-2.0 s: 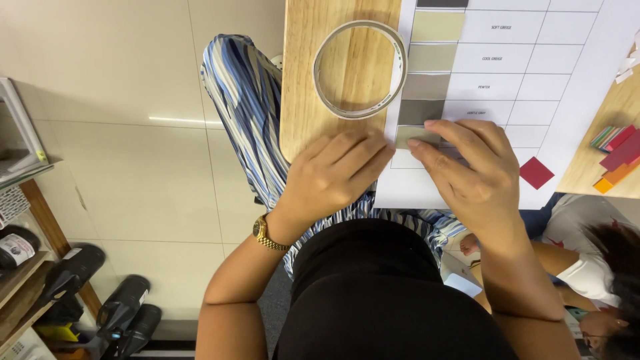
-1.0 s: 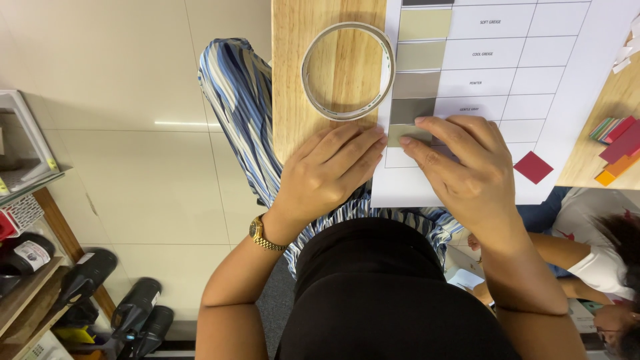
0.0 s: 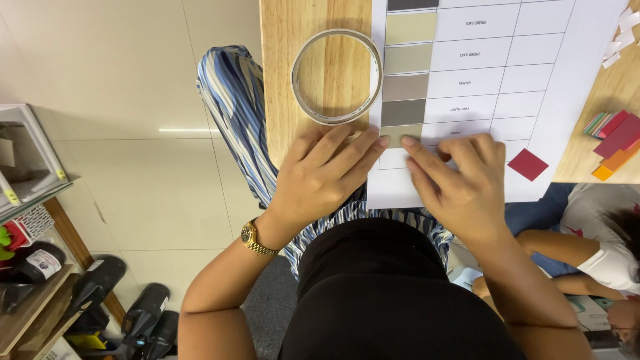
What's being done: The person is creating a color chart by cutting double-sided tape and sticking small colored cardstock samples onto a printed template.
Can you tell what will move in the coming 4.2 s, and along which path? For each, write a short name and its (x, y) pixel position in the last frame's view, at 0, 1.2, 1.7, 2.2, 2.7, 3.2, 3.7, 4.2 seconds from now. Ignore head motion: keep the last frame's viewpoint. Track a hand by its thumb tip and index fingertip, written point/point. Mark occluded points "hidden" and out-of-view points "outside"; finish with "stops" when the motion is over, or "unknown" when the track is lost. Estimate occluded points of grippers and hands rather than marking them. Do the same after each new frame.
roll of double-sided tape: (337, 77) (337, 77) (339, 96) (339, 99) (345, 108) (420, 162) (483, 221) (490, 228)
deep red cardstock swatch: (527, 164) (527, 164) (517, 172) (488, 195) (575, 213) (566, 200) (531, 156) (531, 156)
left hand: (368, 149)/(384, 139) (385, 124)/(336, 34) (379, 114)/(360, 51) (377, 116)/(353, 57) (372, 129)/(358, 63) (440, 202)/(435, 123) (482, 255)/(514, 195) (485, 269)/(519, 226)
right hand: (413, 154)/(403, 141) (554, 187)/(559, 176) (520, 183)/(530, 177) (498, 200)/(493, 205) (585, 226)/(599, 223) (579, 214)/(600, 212) outside outside

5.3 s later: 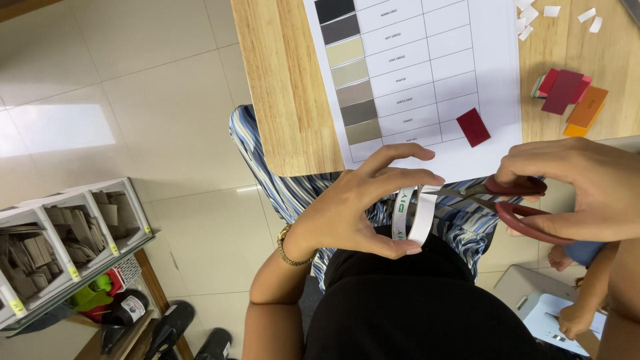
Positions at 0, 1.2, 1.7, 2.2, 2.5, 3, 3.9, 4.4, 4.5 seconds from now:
roll of double-sided tape: (414, 213) (312, 113) stops
deep red cardstock swatch: (473, 127) (473, 127) (473, 127) (473, 127) (476, 139) (451, 185) (437, 215) (437, 220) (439, 220)
red-handled scissors: (485, 196) outside (602, 70) stops
small white piece of tape: hidden (381, 90) (467, 126) (506, 137) (570, 155) (504, 164) (453, 229) (447, 227) (447, 225)
left hand: (419, 250)/(438, 184) (365, 163)/(384, 85) (434, 208)/(461, 125) (465, 182)/(432, 87) (461, 183)/(473, 136) (451, 192)/(453, 193) (434, 248)/(451, 187) (433, 250)/(456, 196) (436, 250)/(458, 195)
right hand: (509, 215)/(520, 206) outside (459, 129)/(476, 124) (502, 136)/(511, 132) (574, 159)/(584, 153) (496, 184)/(512, 165) (458, 228)/(462, 227) (450, 222)/(454, 224) (450, 219)/(455, 223)

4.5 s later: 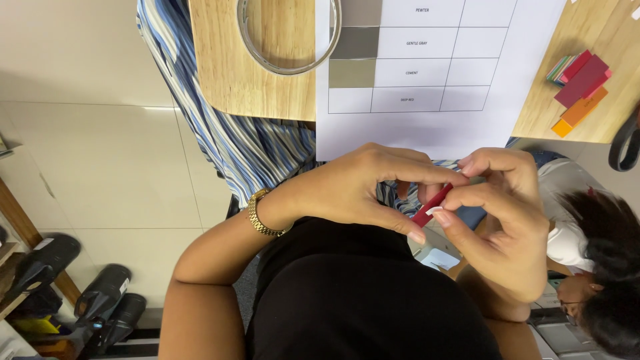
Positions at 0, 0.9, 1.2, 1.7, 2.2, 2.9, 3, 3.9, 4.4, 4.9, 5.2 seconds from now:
deep red cardstock swatch: (432, 205) (456, 171) (458, 172) (452, 166) (459, 160) (452, 158) (453, 157) (452, 160) (463, 163) (451, 146) (419, 146)
small white piece of tape: (434, 210) (454, 172) (456, 174) (450, 168) (458, 164) hidden hidden (454, 159) (455, 158) outside hidden
left hand: (424, 242)/(468, 182) (440, 182)/(455, 123) (440, 183)/(473, 138) (431, 179)/(467, 119) (444, 183)/(480, 135) (439, 174)/(476, 133) (440, 173)/(476, 131) (450, 175)/(472, 135) (457, 179)/(484, 132) (422, 160)/(445, 104) (394, 153)/(396, 94)
right hand: (438, 203)/(446, 209) (444, 173)/(492, 161) (442, 177)/(481, 150) (464, 162)/(500, 129) (456, 164)/(464, 158) (464, 159)/(451, 154) (463, 158)/(451, 153) (465, 162)/(454, 160) (470, 170)/(458, 166) outside outside

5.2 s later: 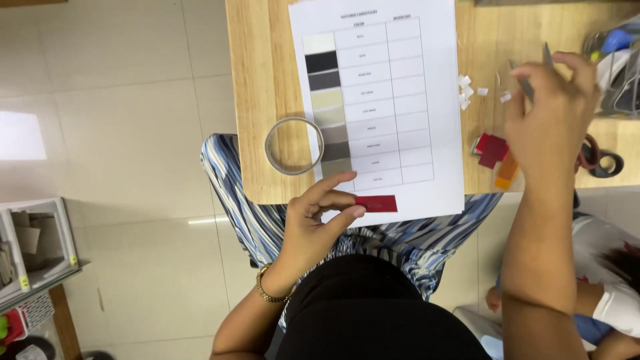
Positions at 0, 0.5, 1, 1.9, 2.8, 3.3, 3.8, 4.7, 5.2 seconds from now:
roll of double-sided tape: (294, 145) (294, 145) (294, 135) (376, 75) (376, 75) (376, 75) (376, 75) (376, 75) (430, 79)
deep red cardstock swatch: (376, 204) (390, 223) (384, 178) (338, 182) stops
left hand: (363, 211)/(355, 175) (387, 225)/(381, 203) (302, 162)/(300, 154) (313, 189)/(316, 181) (318, 192)/(323, 186) (318, 194)/(325, 185) (317, 194)/(325, 185) (319, 194)/(321, 185) (307, 32)/outside
right hand: (519, 91)/(515, 75) (382, 237)/(390, 227) (378, 183)/(391, 182) (346, 188)/(338, 182) (346, 187)/(338, 184) (347, 187)/(339, 184) (351, 201)/(348, 189) (380, 171)/(365, 159) (409, 114)/(410, 111)

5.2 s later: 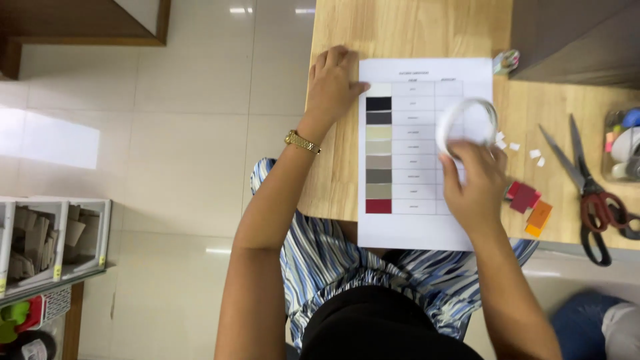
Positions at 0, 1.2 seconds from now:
roll of double-sided tape: (467, 128) (537, 240)
left hand: (365, 86)/(355, 57) (368, 91)/(359, 75)
right hand: (447, 154)/(448, 152) (512, 259)/(508, 257)

